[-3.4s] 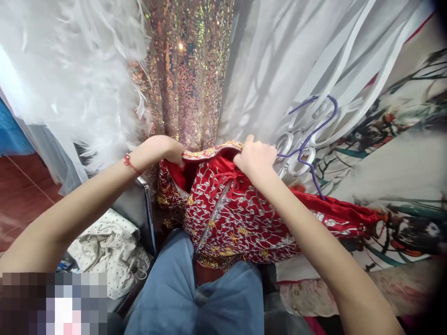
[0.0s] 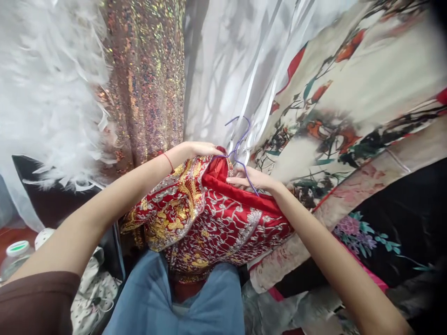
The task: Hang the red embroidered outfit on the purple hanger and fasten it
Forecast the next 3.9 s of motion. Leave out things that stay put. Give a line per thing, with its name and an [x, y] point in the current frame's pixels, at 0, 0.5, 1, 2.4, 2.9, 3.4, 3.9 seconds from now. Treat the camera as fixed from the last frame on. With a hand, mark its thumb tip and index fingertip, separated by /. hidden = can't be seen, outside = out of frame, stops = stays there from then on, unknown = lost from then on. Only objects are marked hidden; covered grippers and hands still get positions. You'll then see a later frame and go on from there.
red and gold embroidered jacket: [178, 197] [182, 202] [186, 201] [193, 199] [192, 190] [214, 188] [215, 193]
purple hanger: [235, 156] [235, 156] [235, 156] [241, 145] [235, 150] [236, 150] [233, 152]
right hand: [224, 182]/[230, 184] [230, 192]/[240, 196] [224, 186]/[229, 193] [256, 178]/[264, 170] [272, 186]/[268, 186] [334, 209]/[331, 202] [311, 228]/[320, 236]

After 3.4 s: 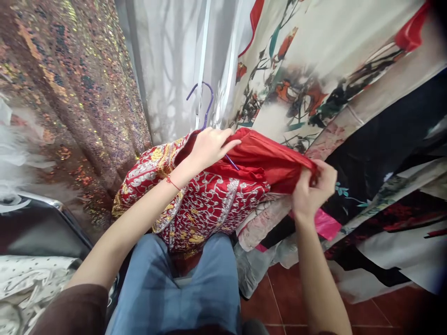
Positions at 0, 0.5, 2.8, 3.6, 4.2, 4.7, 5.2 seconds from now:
red and gold embroidered jacket: [189, 172] [191, 177] [211, 183] [205, 181] [195, 179] [195, 185] [194, 196]
purple hanger: [205, 126] [202, 128] [209, 109] [202, 129] stops
left hand: [239, 141]/[228, 139] [253, 190]/[252, 175] [220, 132]/[217, 130] [237, 168]/[228, 167] [222, 164]/[223, 163] [248, 227]/[242, 213] [215, 225]/[213, 219]
right hand: [299, 170]/[297, 164] [282, 190]/[289, 195] [234, 221]/[233, 227] [297, 172]/[294, 179] [266, 212]/[265, 215] [260, 179]/[259, 180] [242, 174]/[235, 181]

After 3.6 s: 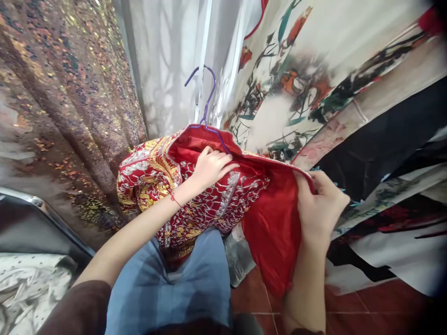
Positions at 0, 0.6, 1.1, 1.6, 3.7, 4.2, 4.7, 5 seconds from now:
red and gold embroidered jacket: [203, 177] [192, 174] [192, 180] [190, 191] [192, 183] [196, 186] [194, 185] [198, 184]
left hand: [236, 163]/[227, 163] [220, 159]/[221, 158] [245, 224]/[239, 210] [211, 221]/[210, 215] unknown
right hand: [299, 170]/[294, 177] [264, 209]/[262, 212] [259, 176]/[258, 177] [241, 170]/[233, 177] [253, 219]/[259, 226] [168, 206]/[176, 199] [167, 202]/[163, 202] [189, 195]/[185, 196]

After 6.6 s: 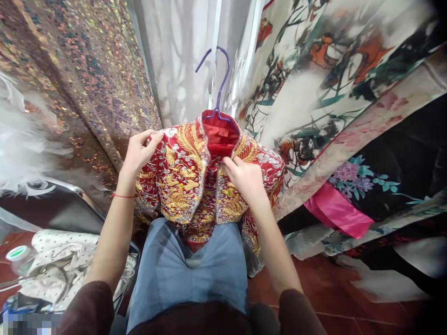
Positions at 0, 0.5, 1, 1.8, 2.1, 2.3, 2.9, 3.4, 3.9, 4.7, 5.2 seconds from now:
left hand: [163, 134]/[154, 147] [166, 148]/[158, 138] [185, 214]/[180, 213] [196, 230]/[195, 228] [198, 228]/[197, 225] [199, 227]/[198, 224] [199, 225]/[198, 222] [199, 225]/[197, 227] [201, 225]/[199, 225] [199, 223]/[196, 218] [200, 227]/[196, 219]
right hand: [226, 166]/[221, 160] [217, 155]/[212, 149] [214, 221]/[212, 225] [199, 228]/[201, 226] [202, 230]/[203, 228] [202, 229]/[203, 225] [201, 228]/[203, 224] [201, 224]/[200, 223] [202, 221]/[201, 222] [200, 222]/[200, 221] [206, 232]/[205, 233]

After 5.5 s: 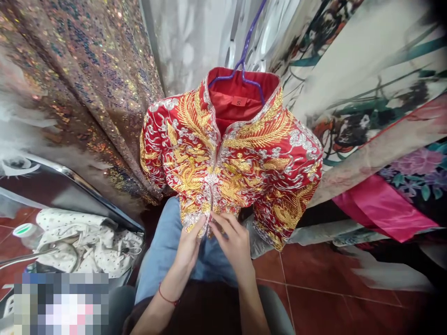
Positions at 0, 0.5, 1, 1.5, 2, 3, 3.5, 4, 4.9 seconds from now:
red and gold embroidered jacket: [222, 156] [222, 158] [220, 161] [221, 157] [220, 157] [220, 159] [217, 166] [216, 170] [216, 170]
right hand: [213, 223]/[210, 212] [209, 210]/[205, 210] [210, 193]/[209, 194] [208, 192]/[212, 193] [206, 192]/[206, 197] [222, 143]/[217, 146] [220, 133]/[220, 147] [217, 132]/[234, 143] [303, 131]/[295, 134]

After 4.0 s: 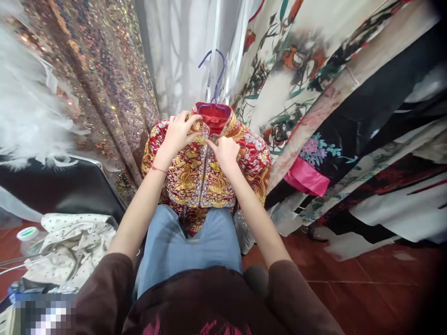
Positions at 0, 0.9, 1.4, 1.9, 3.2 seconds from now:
left hand: [200, 134]/[201, 120] [171, 110]/[171, 114] [170, 123]/[166, 133] [171, 125]/[165, 137] [153, 132]/[150, 142]
right hand: [205, 139]/[217, 146] [255, 134]/[254, 138] [254, 131]/[251, 142] [235, 131]/[240, 125] [254, 136]/[254, 144]

